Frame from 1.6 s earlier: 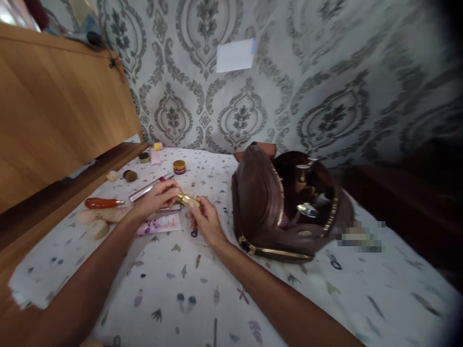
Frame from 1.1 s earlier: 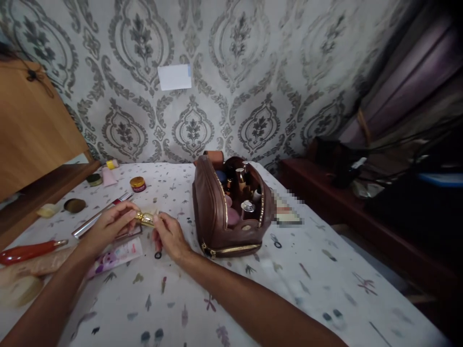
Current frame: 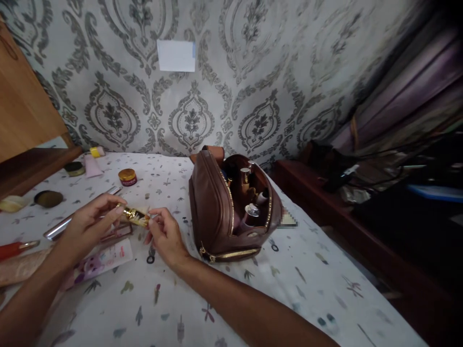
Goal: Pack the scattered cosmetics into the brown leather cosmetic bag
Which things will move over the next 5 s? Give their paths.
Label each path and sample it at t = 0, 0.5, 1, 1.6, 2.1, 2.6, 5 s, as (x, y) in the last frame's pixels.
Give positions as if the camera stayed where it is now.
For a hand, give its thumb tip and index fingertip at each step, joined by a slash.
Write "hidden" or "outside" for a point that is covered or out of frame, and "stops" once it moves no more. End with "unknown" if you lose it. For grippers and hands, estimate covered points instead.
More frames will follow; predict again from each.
small gold bottle: (136, 216) (138, 218) (136, 213) (144, 193) (223, 163) (242, 175) hidden
left hand: (128, 209)/(127, 206) (135, 212)/(132, 206) (127, 204)/(126, 202) (131, 177)/(126, 178) (211, 140)/(204, 145) (244, 158)/(242, 161) (235, 186)/(243, 183)
right hand: (148, 221)/(148, 216) (148, 222)/(147, 217) (149, 222)/(148, 214) (149, 226)/(145, 218) (149, 227)/(144, 219) (148, 227)/(143, 220) (148, 230)/(142, 233)

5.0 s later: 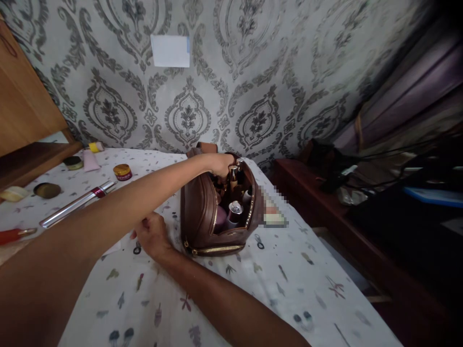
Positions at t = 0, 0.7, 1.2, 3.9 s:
left hand: (222, 183)/(231, 180) (221, 177)/(228, 180) (197, 146)/(205, 149) unknown
right hand: (136, 223)/(129, 225) (135, 224)/(131, 228) (135, 221)/(128, 219) (141, 203)/(135, 212)

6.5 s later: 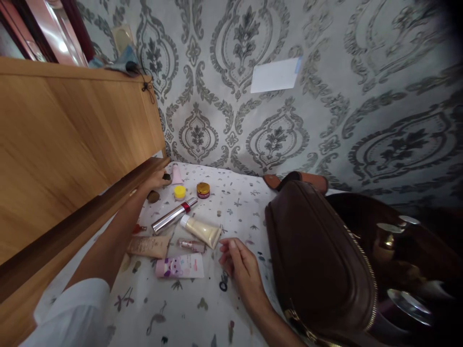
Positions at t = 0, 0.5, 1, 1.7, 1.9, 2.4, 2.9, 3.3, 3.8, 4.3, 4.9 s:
red jar with gold lid: (203, 190) (204, 191) (226, 228) (235, 256) (238, 258) (236, 262) (241, 266) (241, 265) (248, 262) (253, 262) (300, 264)
left hand: (170, 182)/(168, 176) (204, 197)/(209, 185) (231, 210)/(216, 223) (226, 234)/(237, 230) (228, 239)/(239, 229) (231, 242)/(239, 240) (234, 249)/(243, 237) (235, 249)/(240, 238) (237, 251)/(237, 234) (243, 259)/(241, 232) (281, 255)/(270, 226)
right hand: (229, 240)/(219, 247) (231, 240)/(219, 247) (232, 243)/(231, 229) (223, 259)/(233, 238) (225, 260)/(235, 240) (223, 262)/(234, 248) (226, 263)/(242, 246) (222, 264)/(237, 247) (225, 266)/(238, 245) (226, 264)/(240, 242) (233, 259)/(242, 241)

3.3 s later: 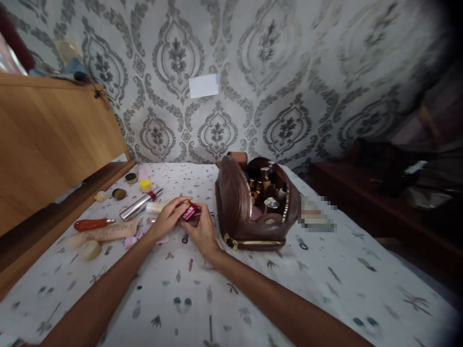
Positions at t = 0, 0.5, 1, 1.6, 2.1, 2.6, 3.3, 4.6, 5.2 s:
red jar with gold lid: (190, 210) (209, 203) (217, 201) (248, 185) (216, 200) (208, 203) stops
left hand: (186, 203)/(193, 200) (188, 205)/(191, 198) (192, 208)/(193, 196) (207, 192)/(206, 182) (196, 194)/(191, 206) (193, 197)/(190, 205) (191, 199)/(190, 199) (188, 207)/(190, 196) (189, 210)/(191, 197)
right hand: (182, 221)/(192, 206) (184, 221)/(192, 205) (184, 219)/(193, 203) (188, 214)/(195, 202) (190, 211)/(197, 200) (187, 215)/(195, 202) (188, 213)/(195, 202) (187, 211)/(191, 203) (185, 217)/(195, 202)

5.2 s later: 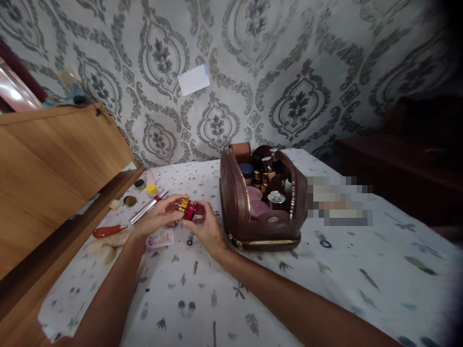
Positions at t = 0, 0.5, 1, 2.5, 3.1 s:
red jar with gold lid: (188, 209) (190, 209) (198, 176) (252, 184) (253, 183)
left hand: (185, 213)/(189, 199) (187, 212)/(189, 200) (195, 180)/(195, 164) (254, 191)/(254, 175) (255, 192)/(252, 176)
right hand: (183, 220)/(193, 204) (184, 221)/(193, 202) (184, 222)/(193, 204) (184, 223)/(188, 213) (184, 223)/(188, 214)

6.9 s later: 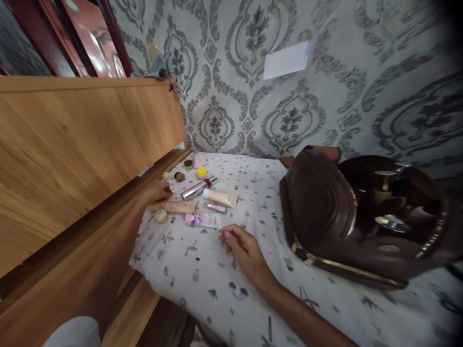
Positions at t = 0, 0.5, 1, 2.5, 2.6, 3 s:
orange perfume bottle: (166, 191) (219, 209) (238, 225) (237, 218) stops
left hand: (170, 195)/(168, 193) (223, 197)/(215, 196) (196, 194)/(196, 188) (188, 175)/(185, 172) (191, 169)/(188, 164) (193, 168)/(193, 164)
right hand: (225, 230)/(220, 237) (224, 230)/(224, 217) (228, 228)/(228, 221) stops

